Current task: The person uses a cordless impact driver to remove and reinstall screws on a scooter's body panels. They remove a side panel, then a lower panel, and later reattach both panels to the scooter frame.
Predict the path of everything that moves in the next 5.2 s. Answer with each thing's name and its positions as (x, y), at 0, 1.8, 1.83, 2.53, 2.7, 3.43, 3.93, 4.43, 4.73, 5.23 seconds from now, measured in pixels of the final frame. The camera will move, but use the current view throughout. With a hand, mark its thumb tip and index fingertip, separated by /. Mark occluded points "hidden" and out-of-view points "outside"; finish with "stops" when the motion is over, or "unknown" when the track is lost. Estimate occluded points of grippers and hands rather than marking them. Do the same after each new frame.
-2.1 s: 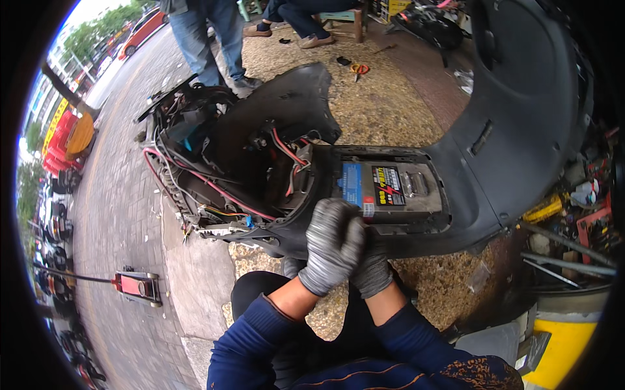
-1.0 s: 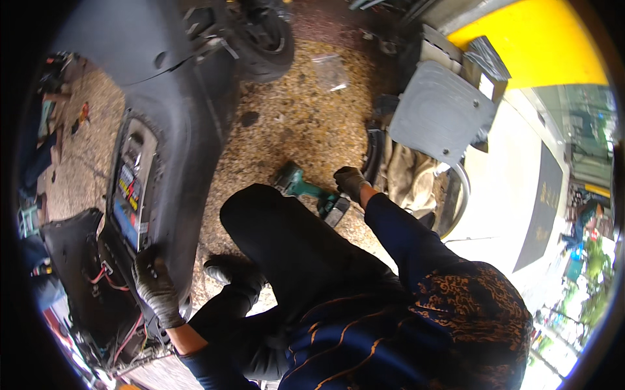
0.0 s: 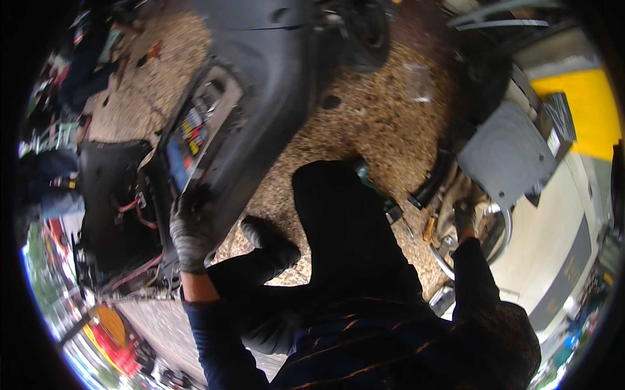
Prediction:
green cordless impact driver: (374, 187) (374, 187) (374, 187) (374, 187) (374, 187) (376, 175) (370, 275) (175, 322) (142, 311) (95, 161)
short steel bit holder: hidden hidden hidden hidden hidden (329, 158) (429, 39) (114, 75) (97, 78) hidden
left hand: (204, 206)/(198, 194) (171, 233)/(168, 237) (172, 233)/(169, 236) (178, 237)/(169, 232) (183, 238)/(174, 231) (200, 230)/(188, 221) (289, 208)/(290, 190) (200, 220)/(223, 177) (160, 242)/(171, 203) (84, 157)/(92, 139)
right hand: (455, 204)/(460, 197) outside outside (381, 128)/(384, 127) (377, 182)/(380, 177) (389, 189)/(387, 181) (403, 190)/(394, 177) (214, 240)/(213, 220) (168, 235)/(193, 190) unknown

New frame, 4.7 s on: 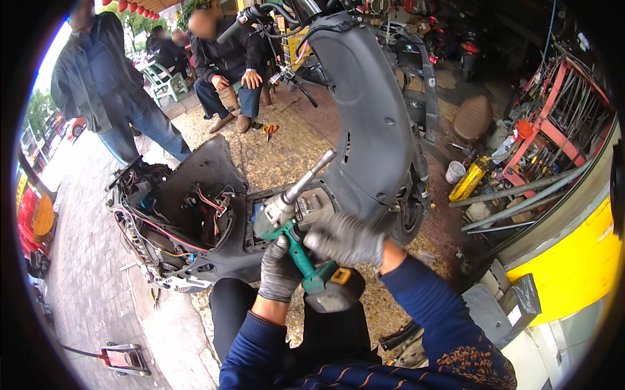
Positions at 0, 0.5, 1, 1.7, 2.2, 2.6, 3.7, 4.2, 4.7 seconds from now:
green cordless impact driver: (294, 244) (269, 173) (287, 137) (282, 133) (282, 132) (279, 150) (280, 155) (304, 183) (351, 242)
short steel bit holder: (325, 159) (305, 99) (322, 89) (324, 88) (322, 88) (304, 96) (324, 100) (383, 153) (411, 236)
left hand: (282, 238)/(299, 230) (266, 164)/(270, 161) (286, 131)/(287, 130) (291, 134)/(296, 127) (290, 135)/(297, 128) (289, 149)/(298, 143) (298, 164)/(311, 154) (310, 215)/(333, 207) (329, 261)/(349, 262)
right hand: (309, 237)/(317, 234) (393, 106)/(410, 90) (402, 108)/(413, 91) (407, 113)/(422, 95) (406, 113)/(416, 96) (405, 109)/(419, 96) (398, 115)/(419, 100) (362, 154)/(365, 153) (394, 230)/(400, 231)

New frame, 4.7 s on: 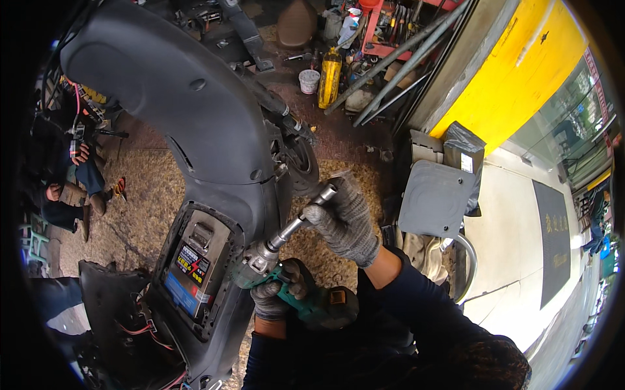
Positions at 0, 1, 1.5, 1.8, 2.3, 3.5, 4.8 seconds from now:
green cordless impact driver: (276, 279) (412, 332) (368, 169) (333, 15) outside outside outside
short steel bit holder: (326, 193) (590, 152) (553, 71) (498, 54) hidden hidden hidden
left hand: (272, 288)/(289, 269) (439, 333)/(428, 317) (375, 159)/(404, 178) outside/(346, 32) outside outside outside
right hand: (306, 210)/(313, 203) (587, 149)/(585, 145) (548, 64)/(541, 75) (497, 55)/(491, 53) (438, 24)/(440, 26) outside outside

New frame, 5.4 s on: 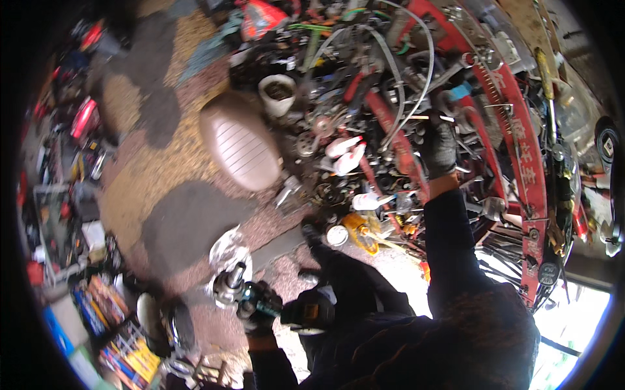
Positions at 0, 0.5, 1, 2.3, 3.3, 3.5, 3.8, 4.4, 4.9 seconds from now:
green cordless impact driver: (249, 296) outside outside outside (447, 386) (441, 388) outside outside outside
long rusty screwdriver bit: (422, 117) (295, 293) (201, 389) hidden outside hidden hidden hidden outside
left hand: (248, 305)/(257, 288) outside/(247, 382) outside outside (447, 387)/(441, 386) (443, 388)/outside outside outside outside
right hand: (438, 118)/(432, 114) (319, 199)/(313, 205) (191, 387)/outside outside outside outside outside outside outside

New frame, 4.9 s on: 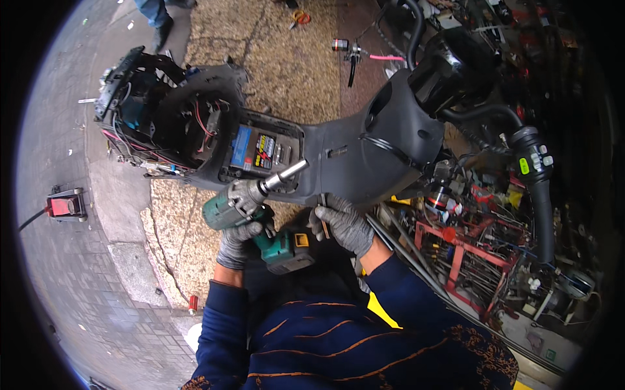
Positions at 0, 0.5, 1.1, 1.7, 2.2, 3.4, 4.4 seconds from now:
green cordless impact driver: (250, 218) (247, 203) (242, 215) (236, 224) (239, 198) (248, 188) (248, 184)
long rusty screwdriver bit: (324, 216) (313, 194) (290, 184) (285, 183) (304, 165) (277, 158) (339, 178)
left hand: (262, 231)/(266, 208) (251, 213)/(254, 199) (245, 226)/(247, 207) (240, 232)/(242, 216) (248, 206)/(246, 196) (244, 197)/(258, 189) (252, 195)/(256, 182)
right hand: (319, 212)/(310, 207) (313, 190)/(311, 184) (288, 184)/(289, 180) (283, 179)/(285, 178) (303, 165)/(304, 159) (269, 164)/(266, 159) (346, 178)/(342, 175)

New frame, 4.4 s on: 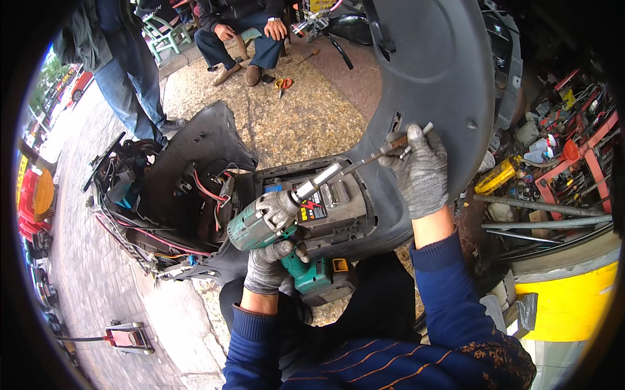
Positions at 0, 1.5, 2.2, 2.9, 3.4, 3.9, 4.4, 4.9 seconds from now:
green cordless impact driver: (278, 234) (272, 212) (288, 122) stops
short steel bit holder: (359, 164) (340, 114) (343, 65) stops
long rusty screwdriver bit: (407, 139) (371, 94) (364, 55) stops
left hand: (289, 247)/(294, 230) (284, 223)/(286, 201) (302, 128)/(300, 117) stops
right hand: (415, 129)/(408, 132) (451, 89)/(437, 82) (493, 46)/(497, 36) (493, 44)/(497, 34) (490, 46)/(496, 35) (494, 45)/(499, 36) (387, 22)/(400, 10) (392, 26)/(405, 28)

